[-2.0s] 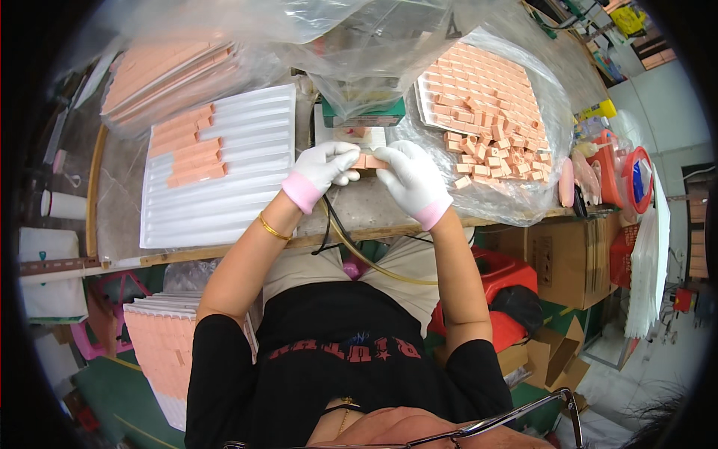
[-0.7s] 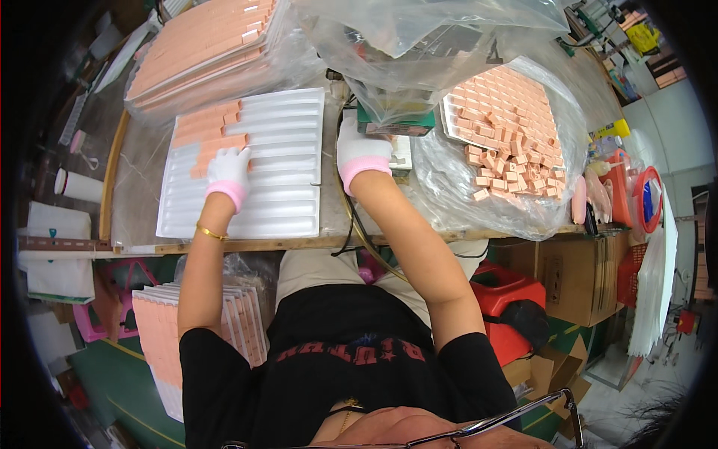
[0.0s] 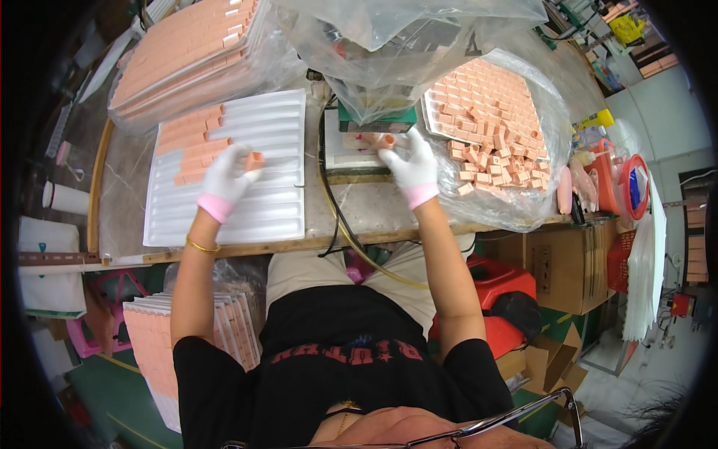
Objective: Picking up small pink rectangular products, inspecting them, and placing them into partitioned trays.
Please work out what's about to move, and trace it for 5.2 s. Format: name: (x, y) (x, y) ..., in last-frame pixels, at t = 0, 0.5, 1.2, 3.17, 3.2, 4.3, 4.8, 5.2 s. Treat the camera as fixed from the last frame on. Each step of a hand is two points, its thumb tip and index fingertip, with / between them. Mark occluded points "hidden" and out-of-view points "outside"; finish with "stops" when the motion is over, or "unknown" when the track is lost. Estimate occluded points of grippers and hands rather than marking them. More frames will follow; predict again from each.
pink rectangular tube: (256, 161) (331, 176) (364, 169) hidden hidden hidden hidden hidden
pink rectangular case: (387, 141) (384, 150) (379, 163) (374, 140) (373, 138) (354, 173) (258, 214) (225, 255)
bunch of pink cases: hidden hidden hidden (358, 139) (357, 137) (320, 164) (177, 366) (198, 385)
left hand: (256, 170)/(248, 155) (330, 190)/(327, 168) (363, 185)/(361, 162) (372, 151)/(356, 113) (374, 150)/(357, 112) (340, 173)/(338, 170) (191, 363)/(187, 368) (207, 387)/(200, 388)
right hand: (384, 153)/(397, 137) (396, 142)/(418, 120) (373, 175)/(377, 153) (380, 147)/(386, 126) (379, 146)/(384, 126) (346, 185)/(351, 159) (270, 219)/(261, 198) (239, 253)/(225, 233)

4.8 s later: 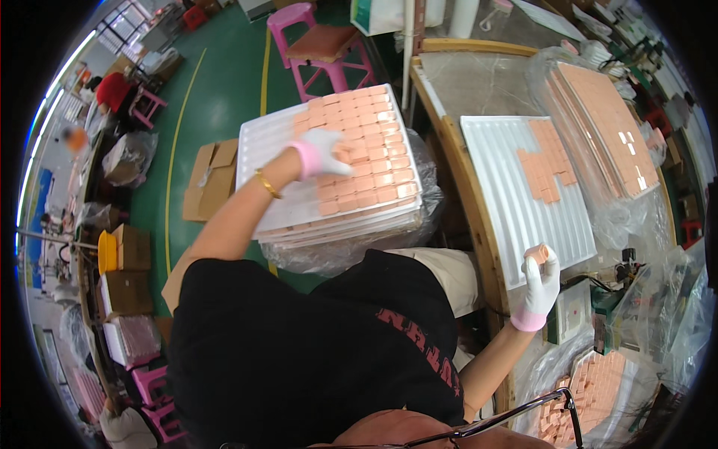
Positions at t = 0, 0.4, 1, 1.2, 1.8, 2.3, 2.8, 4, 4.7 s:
pink rectangular case: (537, 254) (513, 232) (444, 214) (364, 211) (307, 206) (311, 211) hidden hidden hidden
bunch of pink cases: (342, 153) (307, 170) (307, 183) (307, 183) (307, 183) (307, 183) hidden hidden hidden
pink rectangular tube: hidden hidden hidden hidden hidden hidden hidden (556, 208) (569, 258)
pink rectangular cap: hidden hidden hidden hidden hidden hidden hidden (557, 411) (557, 323)
left hand: (350, 171)/(339, 163) (308, 183)/(300, 172) (294, 174)/(292, 152) (281, 166)/(296, 145) (247, 146)/(265, 125) (295, 202)/(298, 173) (359, 184)/(360, 144) (554, 207)/(566, 206) (566, 262)/(570, 254)
right hand: (527, 261)/(538, 248) (507, 240)/(517, 223) (442, 226)/(451, 196) (368, 220)/(372, 201) (329, 213)/(327, 202) (404, 215)/(406, 209) (426, 238)/(431, 227) (558, 408)/(558, 413) (559, 331)/(565, 325)

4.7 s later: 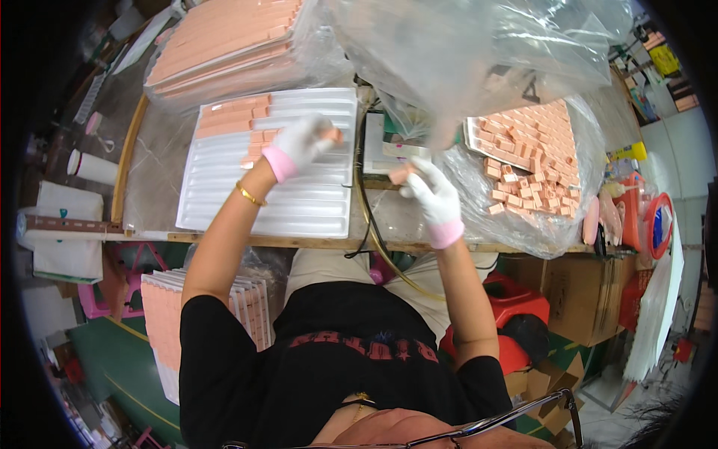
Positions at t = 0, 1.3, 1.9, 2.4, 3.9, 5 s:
pink rectangular tube: hidden (304, 135) (394, 179) (389, 185) (406, 177) hidden
left hand: (333, 141)/(328, 132) (309, 147)/(305, 132) (386, 174)/(394, 174) (383, 180)/(392, 176) (396, 172)/(415, 178) (358, 157)/(357, 149)
right hand: (410, 177)/(410, 159) (491, 173)/(496, 168) (415, 191)/(417, 172) (394, 203)/(408, 169) (412, 192)/(420, 166) (479, 172)/(488, 167)

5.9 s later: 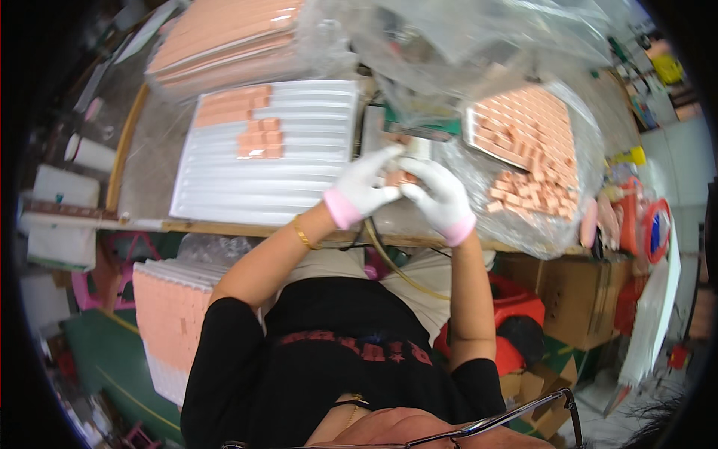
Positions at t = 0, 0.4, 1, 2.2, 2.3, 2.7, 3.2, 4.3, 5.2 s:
pink rectangular cap: (408, 176) (435, 147) hidden hidden hidden hidden hidden hidden hidden
bunch of pink cases: hidden hidden hidden (376, 115) (378, 115) (381, 117) (379, 115) (382, 153) (159, 361)
pink rectangular case: hidden hidden hidden (406, 142) (408, 142) (407, 145) (411, 139) (410, 163) (306, 179)
left hand: (398, 192)/(401, 150) (311, 161)/(318, 146) (289, 141)/(296, 120) (368, 126)/(360, 101) (369, 131)/(362, 103) (363, 137)/(355, 107) (384, 131)/(374, 103) (393, 162)/(393, 143) (164, 361)/(153, 351)
right hand: (404, 189)/(405, 162) (427, 155)/(438, 145) (496, 171)/(508, 173) (399, 151)/(414, 146) (397, 149)/(412, 146) (412, 156)/(426, 155) (408, 146)/(422, 135) (391, 175)/(402, 151) (301, 196)/(295, 179)

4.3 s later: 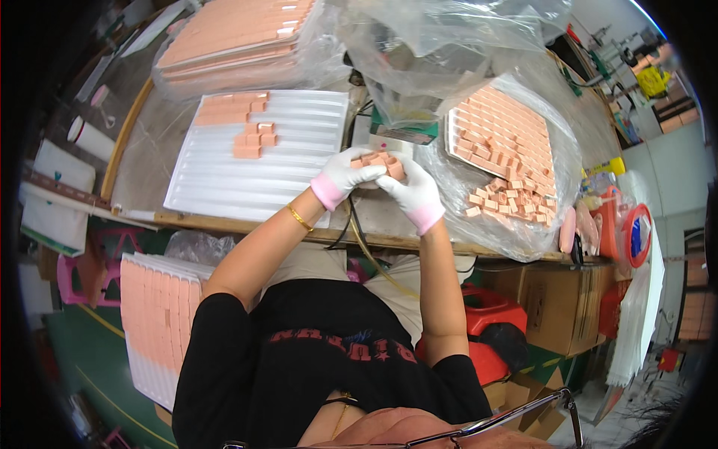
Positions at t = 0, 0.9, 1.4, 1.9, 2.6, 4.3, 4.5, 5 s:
bunch of pink cases: (369, 161) (142, 358) (160, 366) (166, 357) hidden hidden hidden hidden
pink rectangular case: (395, 169) (299, 180) (299, 181) (306, 190) (279, 215) hidden hidden hidden
left hand: (380, 168)/(380, 152) (147, 357)/(136, 347) (168, 366)/(155, 361) (154, 355)/(138, 357) (137, 343)/(126, 343) (231, 161)/(232, 152) (245, 136)/(236, 141) (271, 130)/(273, 132)
right hand: (377, 179)/(388, 159) (293, 195)/(288, 180) (293, 197)/(287, 181) (299, 203)/(296, 186) (276, 231)/(268, 203) (329, 250)/(327, 232) (464, 211)/(468, 201) (492, 200)/(494, 185)

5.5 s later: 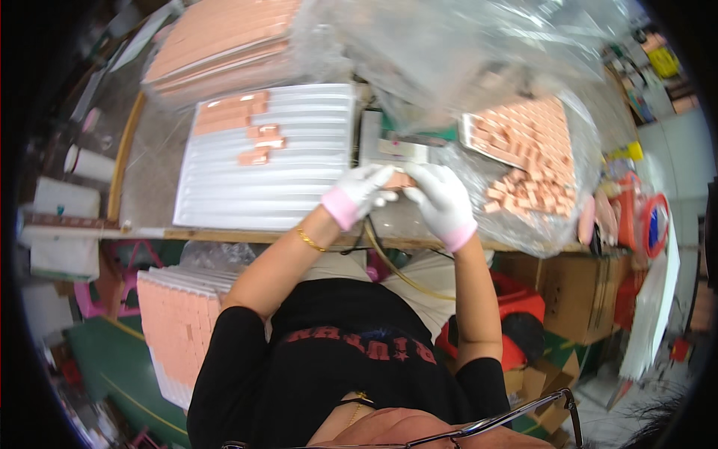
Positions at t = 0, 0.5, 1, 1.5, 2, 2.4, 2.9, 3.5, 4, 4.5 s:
pink rectangular tube: hidden hidden (246, 155) (377, 174) (384, 181) (391, 179) (394, 162) (398, 142) (398, 142) hidden
pink rectangular cap: hidden hidden (489, 189) (397, 178) (390, 170) (401, 174) (410, 148) (419, 148) stops
pink rectangular tube: hidden hidden hidden (270, 159) (270, 159) (270, 159) (270, 159) (259, 154) (298, 160) (314, 179)
left hand: (387, 165)/(398, 172) (264, 146)/(251, 140) (252, 157)/(238, 153) (376, 172)/(374, 165) (373, 171)/(389, 169) (380, 172)/(401, 176) (318, 160)/(307, 146) (268, 155)/(253, 152) (289, 163)/(278, 152) (312, 179)/(307, 168)
right hand: (411, 191)/(411, 163) (400, 148)/(411, 136) (488, 188)/(490, 180) (395, 186)/(396, 159) (394, 189)/(408, 154) (401, 185)/(405, 163) (408, 151)/(417, 142) (320, 319)/(325, 309) (360, 353)/(360, 341) (488, 204)/(498, 209)

